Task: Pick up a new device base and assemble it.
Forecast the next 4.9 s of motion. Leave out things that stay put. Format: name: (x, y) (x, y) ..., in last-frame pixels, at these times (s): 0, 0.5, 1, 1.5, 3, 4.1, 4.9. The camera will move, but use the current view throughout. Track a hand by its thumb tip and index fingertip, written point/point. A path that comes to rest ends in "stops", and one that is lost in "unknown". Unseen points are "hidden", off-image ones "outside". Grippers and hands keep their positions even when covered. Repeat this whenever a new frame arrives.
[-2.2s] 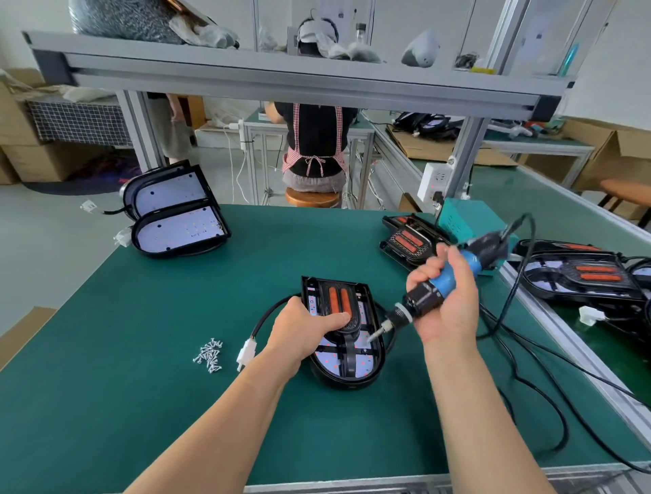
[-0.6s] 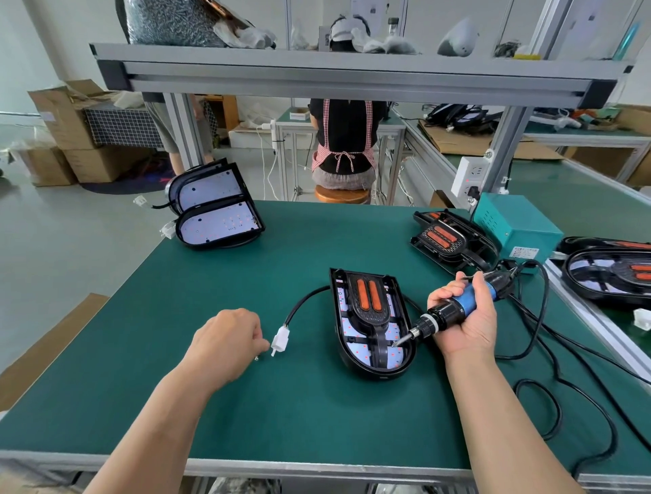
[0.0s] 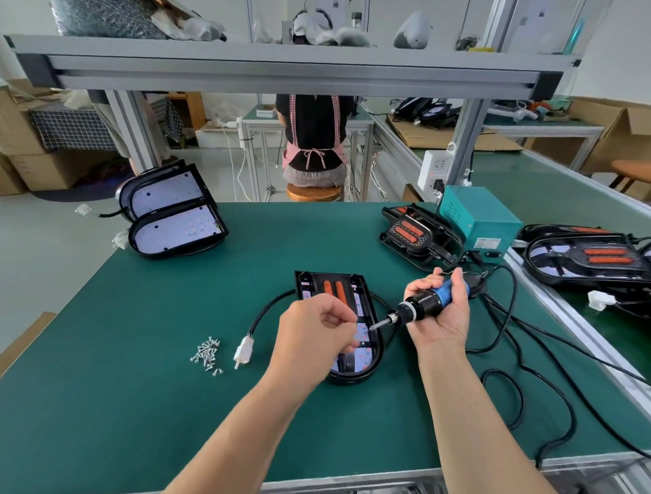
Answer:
blue and black electric screwdriver: (437, 297) (439, 296) (437, 296) (436, 297) (373, 230) (348, 234) (429, 275)
assembled black lamp with orange stripes: (344, 311) (344, 311) (344, 311) (344, 311) (339, 325) (343, 332) (347, 321)
small silver screw: hidden (373, 323) (377, 324) (365, 329) (320, 336) hidden hidden
left hand: (342, 329)/(350, 324) (360, 327)/(368, 325) (361, 327)/(367, 336) (377, 331)/(371, 301) (339, 304)/(326, 309) (324, 310)/(315, 318) (340, 299)/(324, 308)
right hand: (452, 266)/(437, 271) (454, 265)/(439, 271) (450, 264)/(435, 271) (449, 264)/(434, 270) (346, 214)/(356, 220) (313, 233)/(321, 222) (424, 238)/(421, 243)

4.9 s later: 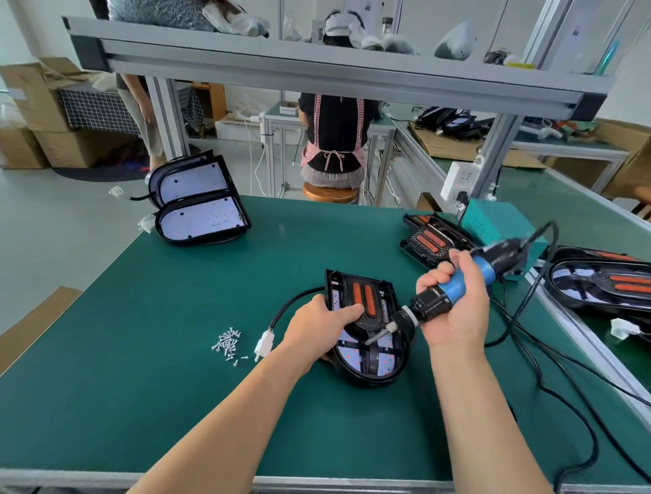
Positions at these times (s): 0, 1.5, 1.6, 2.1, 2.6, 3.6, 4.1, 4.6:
blue and black electric screwdriver: (455, 287) (441, 307) (440, 306) (452, 306) stops
left hand: (362, 303)/(343, 310) (244, 351)/(241, 354) (241, 343)/(240, 350) (366, 336)/(374, 330) (370, 334)/(379, 329) (368, 331)/(376, 329) stops
right hand: (453, 250)/(449, 255) (450, 272)/(440, 277) (449, 272)/(440, 277) (466, 274)/(452, 276) (465, 274)/(453, 280) (460, 275)/(453, 283) stops

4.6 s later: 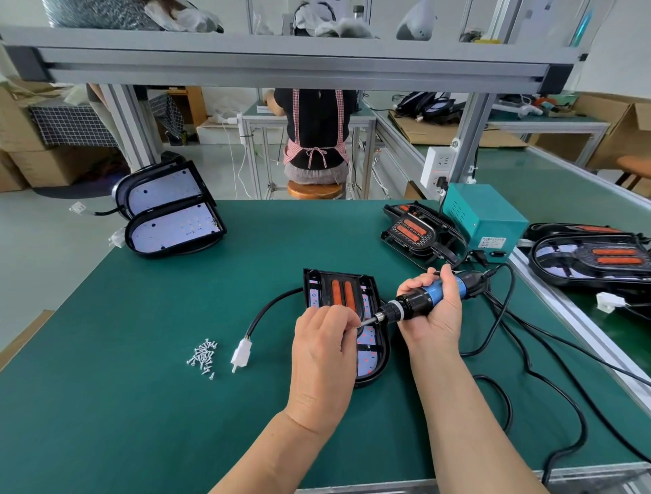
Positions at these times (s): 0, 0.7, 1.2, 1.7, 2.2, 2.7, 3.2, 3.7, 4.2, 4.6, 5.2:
blue and black electric screwdriver: (429, 295) (429, 292) (402, 205) (355, 189) (345, 189) (334, 195) (352, 189) (459, 275) (470, 304) (476, 310) (476, 310)
assembled black lamp with orange stripes: (356, 314) (347, 326) (354, 332) (353, 333) (353, 333) (351, 333) stops
small silver screw: (359, 325) (355, 332) (331, 280) (315, 283) (314, 284) hidden hidden hidden hidden hidden hidden
left hand: (344, 331)/(352, 330) (336, 292)/(318, 303) (339, 300)/(329, 306) (340, 298)/(326, 308) (340, 297)/(327, 306) (337, 299)/(328, 306) (341, 299)/(328, 306) (340, 300)/(329, 302) (341, 300)/(332, 303) (341, 297)/(319, 308) (324, 293)/(303, 287)
right hand: (439, 261)/(431, 270) (438, 257)/(428, 264) (396, 175)/(406, 183) (339, 170)/(352, 176) (325, 177)/(337, 178) (309, 191)/(323, 191) (323, 173)/(338, 174) (441, 257)/(449, 259) (449, 296)/(477, 309) (399, 314)/(404, 295) (396, 301)/(390, 311)

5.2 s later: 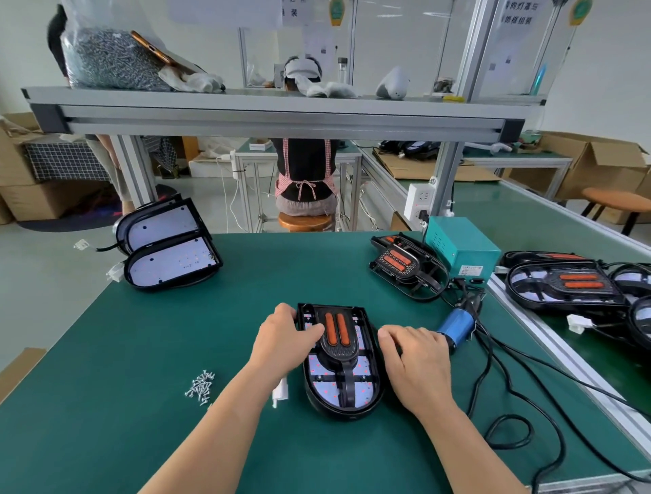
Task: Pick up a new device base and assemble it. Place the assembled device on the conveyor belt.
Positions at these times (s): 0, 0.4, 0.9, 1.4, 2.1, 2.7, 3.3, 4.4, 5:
assembled black lamp with orange stripes: (341, 358) (340, 350) (343, 321) (349, 325) (537, 274) outside (635, 309) stops
left hand: (318, 322)/(298, 316) (317, 328)/(298, 316) (318, 322)/(308, 305) (321, 309)/(332, 305) (336, 332)/(351, 331) (342, 339)/(357, 337) (345, 341)/(359, 339) (343, 335)/(355, 343) (330, 335)/(338, 333)
right hand: (386, 328)/(380, 337) (370, 338)/(373, 316) (371, 327)/(362, 307) (353, 346)/(337, 326) (528, 305)/(509, 282) (641, 321)/outside (609, 317)/(630, 334) (510, 339)/(520, 325) (342, 327)/(338, 318)

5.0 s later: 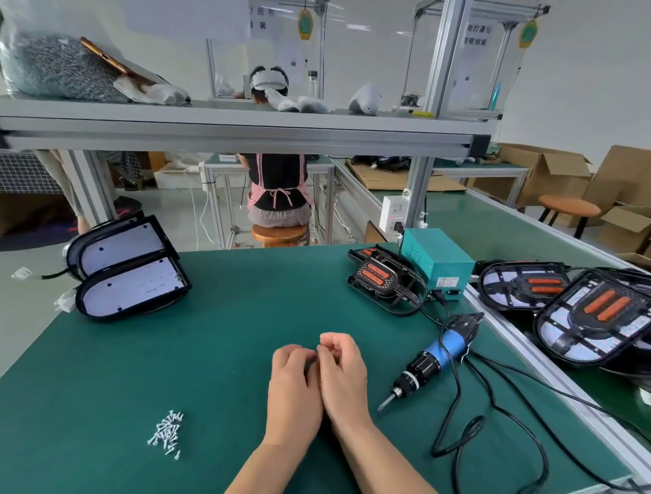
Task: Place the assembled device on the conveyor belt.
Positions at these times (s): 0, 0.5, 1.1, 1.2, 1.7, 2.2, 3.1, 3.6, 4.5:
black lamp base with white LED board: (132, 288) (132, 288) (131, 284) (134, 283) (139, 291) (222, 307) (298, 358) (294, 359) (305, 366)
left hand: (311, 359)/(319, 357) (219, 304)/(202, 277) (184, 309)/(175, 282) (178, 309)/(171, 283) (179, 302)/(188, 279) (252, 316)/(266, 297) (261, 332)/(246, 313) (243, 340)/(249, 348) (270, 354)/(262, 321)
right hand: (323, 350)/(319, 340) (318, 352)/(310, 342) (314, 356)/(309, 349) (313, 357)/(308, 349) (312, 357)/(307, 349) (314, 342)/(318, 331) (327, 352)/(331, 337) (329, 353)/(321, 347) (392, 281)/(403, 264)

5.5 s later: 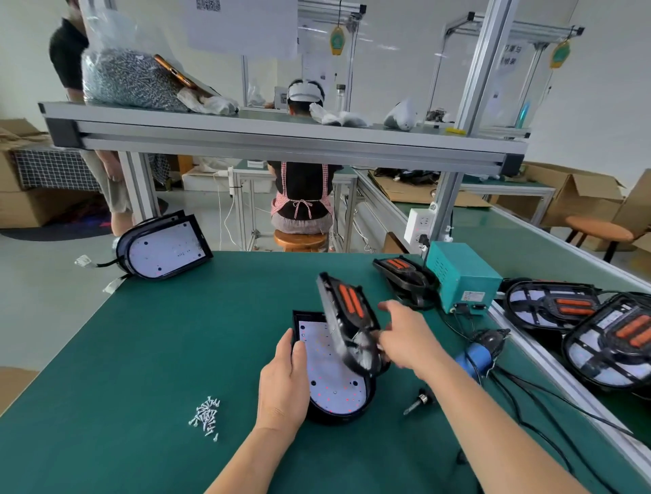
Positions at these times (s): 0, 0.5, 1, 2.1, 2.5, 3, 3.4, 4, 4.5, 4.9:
black lamp base with white LED board: (332, 367) (328, 388) (328, 374) stops
black lamp cover with orange stripes: (351, 321) (331, 352) (334, 350) hidden hidden hidden (330, 346) (331, 346) (339, 362) (345, 373)
pair of black lamp bases with white LED boards: (163, 247) (163, 247) (163, 247) hidden hidden hidden (259, 269) (274, 281) stops
right hand: (381, 332)/(378, 301) (371, 359)/(357, 353) (324, 382)/(327, 365) unknown

